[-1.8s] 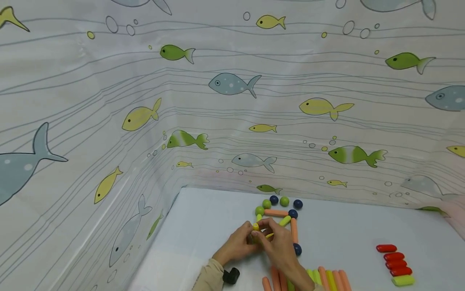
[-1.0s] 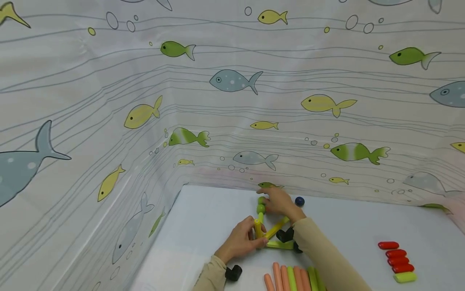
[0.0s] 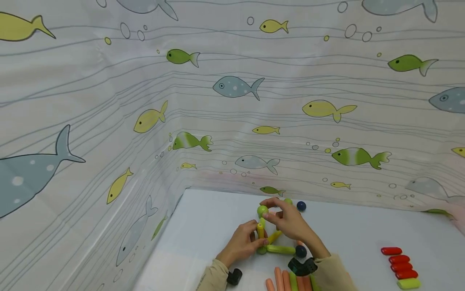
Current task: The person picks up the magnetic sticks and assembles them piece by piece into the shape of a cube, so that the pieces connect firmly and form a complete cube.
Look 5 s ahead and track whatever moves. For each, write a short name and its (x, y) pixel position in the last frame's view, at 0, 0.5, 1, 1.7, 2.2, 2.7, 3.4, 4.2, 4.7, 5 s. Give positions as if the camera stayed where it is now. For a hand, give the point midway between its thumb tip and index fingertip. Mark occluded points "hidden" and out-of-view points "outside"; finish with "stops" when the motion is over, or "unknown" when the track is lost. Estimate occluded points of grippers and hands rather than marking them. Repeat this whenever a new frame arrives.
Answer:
green magnetic ball: (262, 211) (262, 221) stops
long peach magnetic stick: (270, 285) (270, 285) (270, 285) (273, 285) (274, 285) (278, 258) (284, 222) stops
left hand: (263, 241) (264, 238) (264, 222) (264, 222) (264, 222) (264, 222) (265, 223) (271, 221) stops
right hand: (258, 212) (256, 223) (273, 232) (263, 288) outside unknown

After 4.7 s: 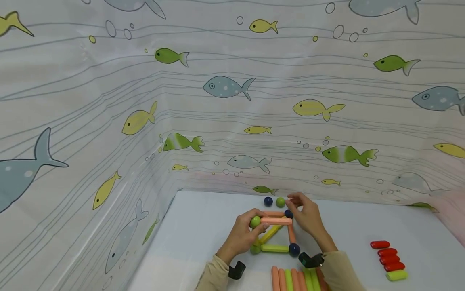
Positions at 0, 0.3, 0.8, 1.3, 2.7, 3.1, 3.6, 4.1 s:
dark blue magnetic ball: (268, 201) (268, 201) (270, 200) (293, 213) (299, 223) stops
long peach magnetic stick: (275, 279) (275, 279) (275, 279) (275, 279) (275, 279) (269, 277) (295, 237) (295, 235)
right hand: (283, 200) (266, 197) (264, 203) (286, 211) (281, 269) (266, 288) (287, 239) (287, 236)

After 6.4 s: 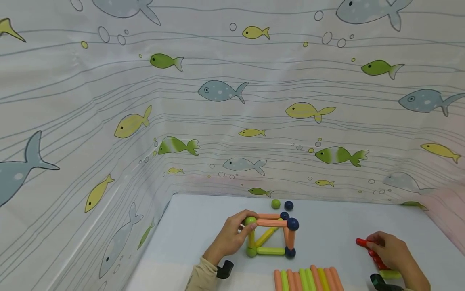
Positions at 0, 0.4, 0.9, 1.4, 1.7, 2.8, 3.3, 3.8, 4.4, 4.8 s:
short red magnetic stick: (365, 243) (352, 214) (278, 240) (261, 232) (259, 232) (263, 233) stops
long lime magnetic stick: (284, 280) (284, 280) (284, 280) (284, 280) (282, 280) (275, 279) (280, 274) (276, 250) (274, 247) (273, 245)
right hand: (365, 245) (351, 216) (276, 241) (258, 234) (257, 232) outside (271, 284) (264, 250) (264, 250) (262, 246)

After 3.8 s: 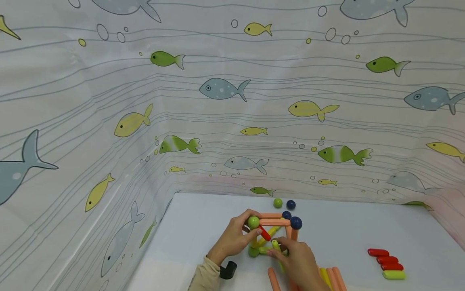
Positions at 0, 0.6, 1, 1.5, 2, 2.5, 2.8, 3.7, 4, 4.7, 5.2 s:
right hand: (266, 249) (266, 250) (264, 245) (268, 254) (276, 249) (280, 255) (276, 254) (272, 245) (270, 243) (284, 247) (284, 253)

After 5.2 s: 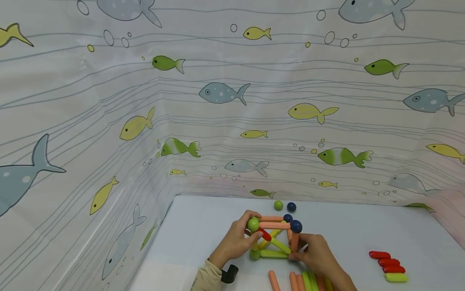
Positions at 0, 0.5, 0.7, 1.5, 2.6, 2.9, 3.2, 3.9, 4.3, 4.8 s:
long yellow magnetic stick: hidden (254, 239) (254, 239) (254, 216) hidden hidden hidden hidden hidden hidden
green magnetic ball: (253, 224) (253, 224) (253, 224) (257, 202) (261, 196) stops
long peach magnetic stick: (275, 226) (275, 226) (275, 226) (269, 216) (264, 210) stops
dark blue magnetic ball: (296, 226) (296, 226) (296, 226) (283, 231) (267, 231) (265, 231) (265, 232) (264, 231) (262, 235) (261, 234)
long peach magnetic stick: (294, 242) (294, 242) (294, 242) (279, 246) hidden hidden hidden hidden hidden (262, 249)
short red magnetic stick: (265, 234) (265, 234) (265, 234) (260, 216) (258, 211) stops
long lime magnetic stick: (281, 247) (281, 247) (281, 247) (268, 238) hidden hidden hidden hidden hidden hidden
long peach magnetic stick: (274, 281) (274, 281) (274, 281) (274, 281) (274, 281) (274, 281) (271, 280) (290, 229) (284, 232) (282, 231)
left hand: (259, 226) (251, 251) (252, 254) (246, 229) (270, 228) (269, 231) (269, 233) (268, 233) (270, 234) (271, 236)
right hand: (286, 254) (286, 256) (286, 257) (270, 259) (259, 252) (265, 271) (267, 286) (294, 227) (287, 230) (300, 241)

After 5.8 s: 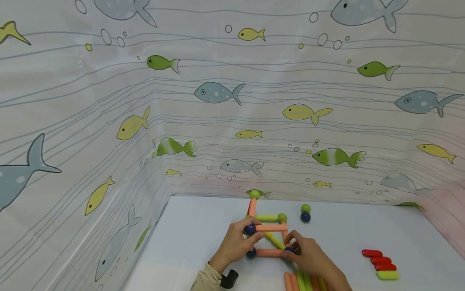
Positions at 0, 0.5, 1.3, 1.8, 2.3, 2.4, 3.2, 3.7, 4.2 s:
dark blue magnetic ball: (305, 217) (305, 217) (309, 228) (292, 228) (287, 230) (285, 230) (288, 230) (291, 233) (292, 232)

